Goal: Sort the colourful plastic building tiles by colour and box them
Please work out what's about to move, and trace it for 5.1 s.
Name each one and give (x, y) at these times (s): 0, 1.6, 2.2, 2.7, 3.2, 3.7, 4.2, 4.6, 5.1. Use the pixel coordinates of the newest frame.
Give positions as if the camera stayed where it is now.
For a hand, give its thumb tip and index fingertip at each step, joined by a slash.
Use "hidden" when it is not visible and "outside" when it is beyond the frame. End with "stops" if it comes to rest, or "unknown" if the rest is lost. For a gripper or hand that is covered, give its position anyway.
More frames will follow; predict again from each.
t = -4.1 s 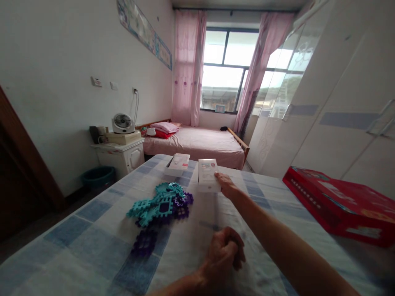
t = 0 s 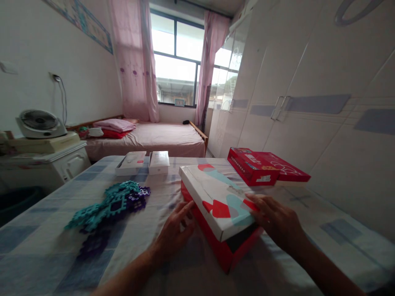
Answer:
red shoebox base: (225, 238) (200, 208) (207, 217) (191, 222) (183, 201) (156, 194) (149, 189) (149, 184) (200, 164)
white patterned shoebox lid: (219, 196) (197, 166) (174, 169) stops
bunch of lime green tiles: hidden (207, 219) (211, 224) (201, 211) (189, 189) (163, 182) (147, 187) (140, 197) (140, 197)
left hand: (193, 223)/(197, 201) (183, 228)/(183, 233) (174, 222)/(179, 232) (156, 206)/(164, 220) (156, 200)/(176, 191) (147, 197)/(163, 184) (150, 199)/(164, 188) (164, 205)/(170, 192) (179, 203)/(180, 188)
right hand: (253, 211)/(245, 197) (218, 169)/(216, 171) (224, 187)/(219, 192) unknown

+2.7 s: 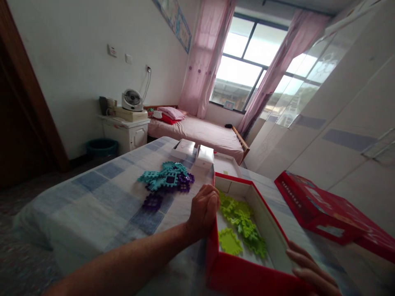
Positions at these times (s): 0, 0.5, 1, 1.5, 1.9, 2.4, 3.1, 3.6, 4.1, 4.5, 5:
red shoebox base: (247, 234) (245, 209) (225, 189) (218, 182) (219, 177) (266, 178) (235, 165) stops
bunch of lime green tiles: (239, 224) (233, 196) (212, 178) (196, 176) (188, 182) stops
red shoebox with hinged lid: (315, 207) (315, 207) (315, 207) (315, 207) (315, 207) (315, 207) (315, 207) (315, 207) (315, 204) (319, 206) (321, 227)
left hand: (215, 199)/(216, 215) (211, 193)/(227, 193) (206, 187)/(220, 181) (210, 190)/(219, 185) (217, 201)/(224, 191) (229, 206)/(229, 191) (226, 207)/(227, 205) (225, 206)/(226, 206) (228, 209)/(227, 209) (227, 209)/(227, 209) (220, 207)/(222, 202)

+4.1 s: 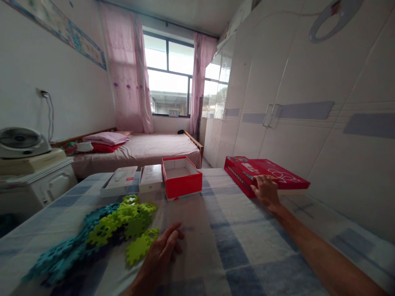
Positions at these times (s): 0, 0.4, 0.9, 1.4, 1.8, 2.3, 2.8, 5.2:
red shoebox with hinged lid: (248, 175) (251, 176) (251, 197) (253, 209) (256, 208) (258, 209) (268, 213) (180, 195)
left hand: (177, 231)/(182, 227) (176, 232)/(182, 227) (170, 233)/(173, 224) (225, 269)/(236, 244) (247, 252)/(258, 241) (253, 241)/(261, 222) (263, 243)/(267, 229) (137, 269)/(146, 257)
right hand: (253, 184)/(253, 178) (251, 180)/(253, 178) (245, 203)/(250, 208) (243, 206)/(240, 193) (241, 207)/(233, 193) (246, 209)/(235, 190) (255, 211)/(240, 185) unknown

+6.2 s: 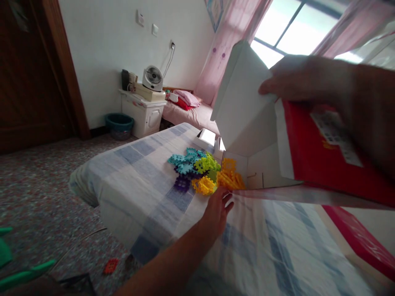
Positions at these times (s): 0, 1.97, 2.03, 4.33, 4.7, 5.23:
red shoebox with hinged lid: (287, 148) hidden hidden (288, 189) stops
bunch of yellow tiles: (220, 180) (210, 190) stops
left hand: (227, 193)/(227, 194) (270, 245)/(281, 247) (266, 243)/(277, 245) unknown

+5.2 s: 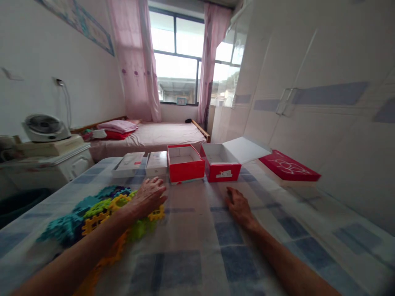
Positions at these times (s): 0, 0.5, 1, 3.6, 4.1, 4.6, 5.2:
crimson lid with flower outline: (288, 165) (290, 164) (291, 164) (289, 162) (297, 172) (296, 177) (302, 175)
shallow tan box base: (285, 178) (280, 174) (280, 174) (284, 169) (293, 175) (297, 185) (326, 188)
left hand: (170, 196)/(168, 196) (238, 265)/(243, 248) (229, 252)/(236, 244) unknown
right hand: (228, 198)/(227, 189) (282, 175)/(289, 170) (283, 177)/(286, 169) (284, 185)/(282, 179) (305, 201)/(303, 195) (329, 185)/(327, 190) (338, 190)/(330, 194)

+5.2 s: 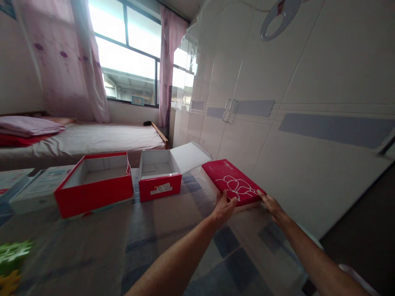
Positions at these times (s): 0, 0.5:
crimson lid with flower outline: (232, 181) (242, 177)
right hand: (260, 190)/(256, 193) (262, 174)/(272, 169)

